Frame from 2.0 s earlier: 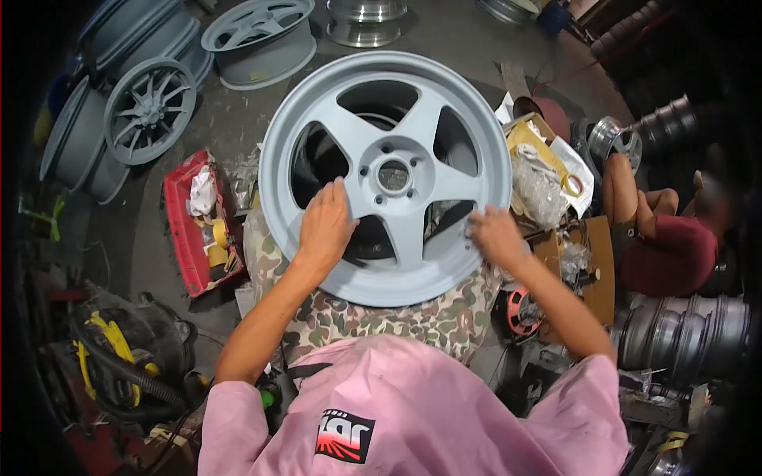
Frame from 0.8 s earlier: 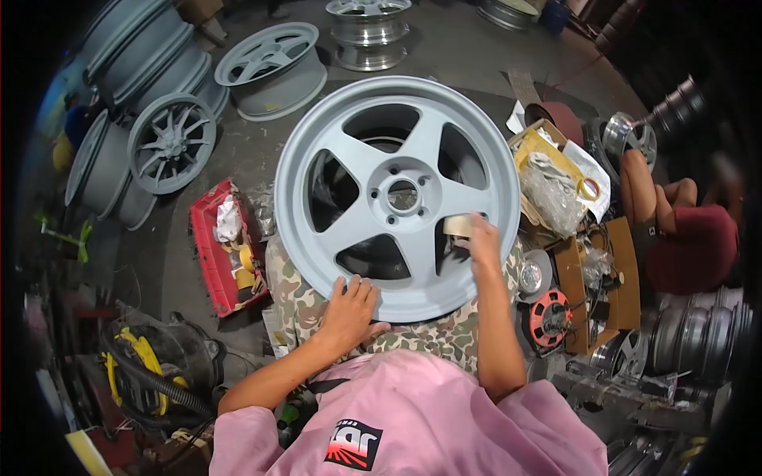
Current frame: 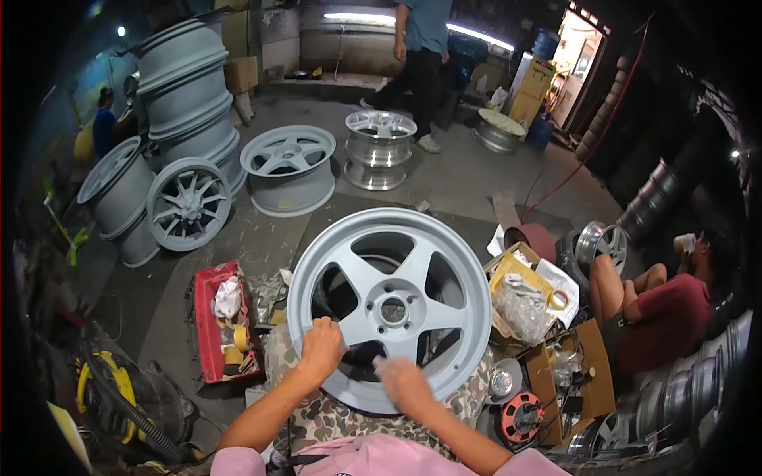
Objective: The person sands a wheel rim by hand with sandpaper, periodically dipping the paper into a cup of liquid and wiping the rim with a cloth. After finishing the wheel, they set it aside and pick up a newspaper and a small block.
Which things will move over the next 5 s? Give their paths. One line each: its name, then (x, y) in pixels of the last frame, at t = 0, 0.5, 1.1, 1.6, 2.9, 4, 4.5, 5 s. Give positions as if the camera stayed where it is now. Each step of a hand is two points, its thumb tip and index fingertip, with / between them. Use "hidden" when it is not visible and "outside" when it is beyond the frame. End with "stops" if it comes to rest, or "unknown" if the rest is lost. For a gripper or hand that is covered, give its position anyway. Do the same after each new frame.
small piece of sandpaper: (381, 364) (387, 384) (385, 377) (387, 359) hidden hidden hidden hidden
left hand: (345, 350)/(333, 331) (372, 337)/(362, 306) (207, 342)/(211, 343) (369, 361)/(365, 352) (303, 350)/(291, 357) (315, 356)/(305, 366) (310, 354)/(302, 362) (309, 351)/(301, 356)
right hand: (380, 374)/(380, 366) (384, 394)/(388, 394) (394, 369)/(391, 377) (400, 356)/(398, 360) (553, 315)/(552, 307) unknown

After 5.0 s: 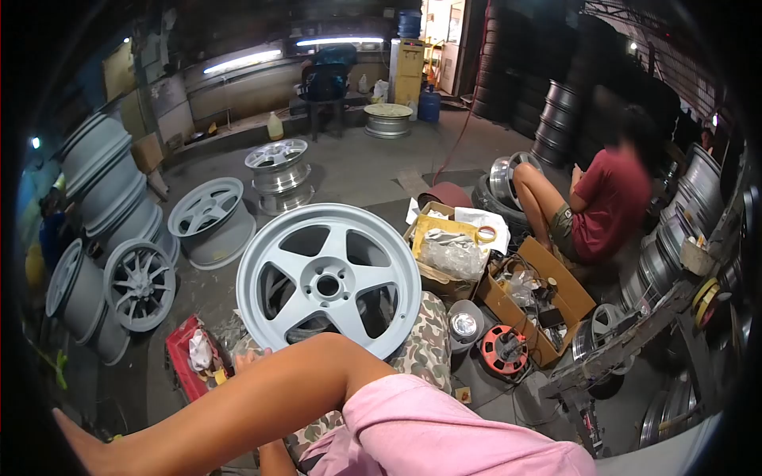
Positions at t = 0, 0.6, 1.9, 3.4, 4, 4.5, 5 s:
purple plastic cup: hidden (243, 379) (398, 245) (363, 197) (357, 169) (364, 163) (362, 160)
left hand: (268, 351)/(265, 360) (256, 348)/(257, 358) (103, 317)/(41, 179) unknown

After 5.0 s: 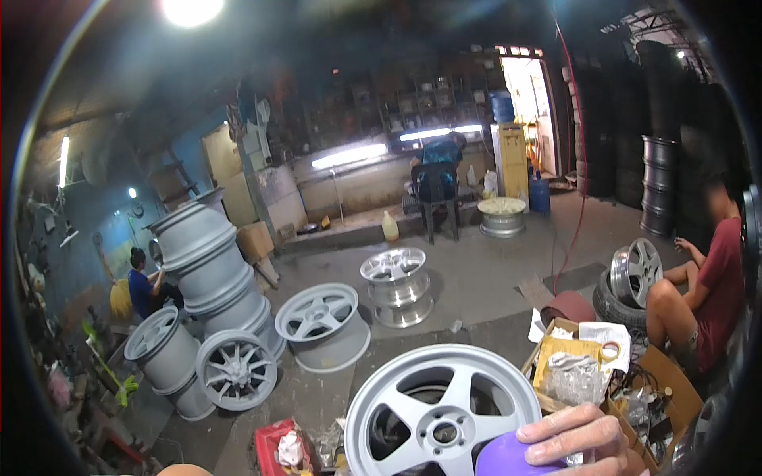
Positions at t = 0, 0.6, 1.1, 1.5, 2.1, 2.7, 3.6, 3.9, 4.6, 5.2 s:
small piece of sandpaper: hidden hidden hidden hidden hidden outside outside (432, 473) (443, 469) (494, 419)
purple plastic cup: (518, 457) outside outside hidden hidden hidden hidden hidden hidden hidden
right hand: outside outside/(467, 465) outside/(341, 469) unknown

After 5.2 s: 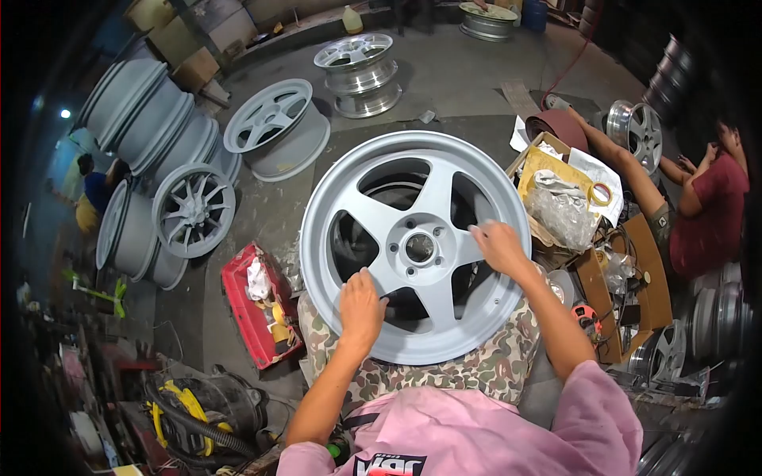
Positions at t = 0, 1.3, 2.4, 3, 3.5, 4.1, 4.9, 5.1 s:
small piece of sandpaper: (476, 232) (413, 156) (353, 295) (332, 280) (402, 327) (324, 246) (455, 178) (449, 158)
left hand: (387, 301)/(365, 271) (318, 206)/(319, 212) (304, 199)/(317, 212) (306, 201)/(316, 212) (302, 203)/(313, 220) (298, 204)/(311, 228) (311, 247)/(307, 219) (321, 275)/(322, 248)
right hand: (474, 230)/(481, 237) (409, 170)/(409, 169) (365, 304)/(356, 291) (344, 292)/(332, 279) (420, 343)/(408, 340) (339, 262)/(331, 257) (470, 187)/(453, 176) (457, 170)/(446, 157)

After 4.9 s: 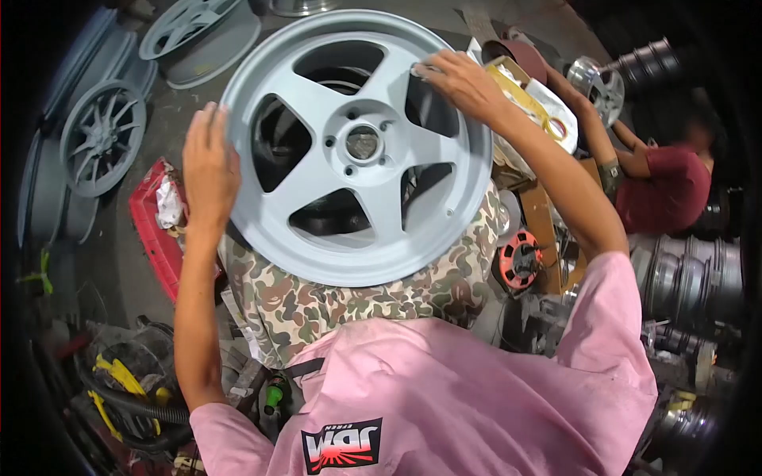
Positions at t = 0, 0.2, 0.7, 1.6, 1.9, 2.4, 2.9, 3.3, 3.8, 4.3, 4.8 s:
grey five-spoke wheel rim: (361, 145) (352, 142) (350, 139) (353, 139) (355, 139) (357, 141) (353, 143) (344, 149) (350, 150) stops
small piece of sandpaper: (419, 70) (411, 50) (413, 54) (418, 56) (314, 41) (455, 67) (462, 202) (450, 223) (412, 234) (448, 208) (430, 221)
left hand: (228, 146)/(225, 108) (240, 181)/(243, 144) (230, 130)/(215, 100) (232, 131)/(220, 113) (233, 132)/(221, 113) (233, 130)/(223, 115) (232, 132)/(221, 114) (228, 173)/(228, 155) (336, 285)/(323, 253) (363, 294)/(362, 258) (340, 296)/(344, 266)
right hand: (436, 82)/(418, 67) (419, 64)/(408, 49) (417, 67)/(406, 49) (420, 68)/(416, 57) (328, 57)/(315, 46) (457, 83)/(451, 68) (477, 210)/(471, 207) (454, 239)/(451, 234) (414, 242)/(414, 238) (450, 218)/(449, 212) (426, 241)/(439, 226)

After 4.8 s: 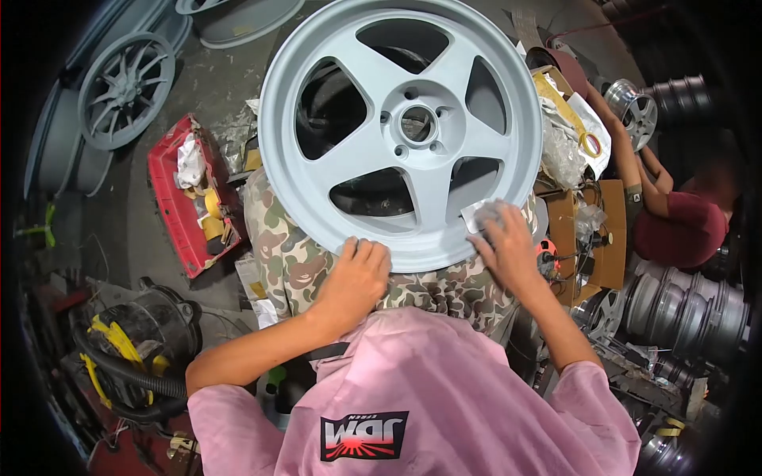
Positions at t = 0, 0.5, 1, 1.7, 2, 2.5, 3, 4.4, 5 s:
grey five-spoke wheel rim: (411, 127) (410, 127) (409, 126) (401, 123) (406, 123) (415, 121) (409, 118) (434, 114) (429, 123)
small piece of sandpaper: (479, 215) (474, 209) (407, 249) (277, 163) (303, 206) (543, 125) (287, 80) (478, 195) (514, 163)
left hand: (376, 280)/(385, 249) (404, 286)/(407, 257) (267, 154)/(270, 155) (241, 168)/(268, 175) (240, 169)/(269, 180) (270, 172)/(273, 175) (266, 171)/(272, 173) (327, 146)/(325, 124) (410, 83)/(407, 64)
right hand: (472, 234)/(486, 222) (465, 226)/(479, 213) (425, 268)/(415, 258) (273, 169)/(270, 154) (307, 219)/(312, 207) (537, 130)/(539, 125) (315, 90)/(306, 84) (473, 221)/(468, 215) (511, 166)/(510, 159)

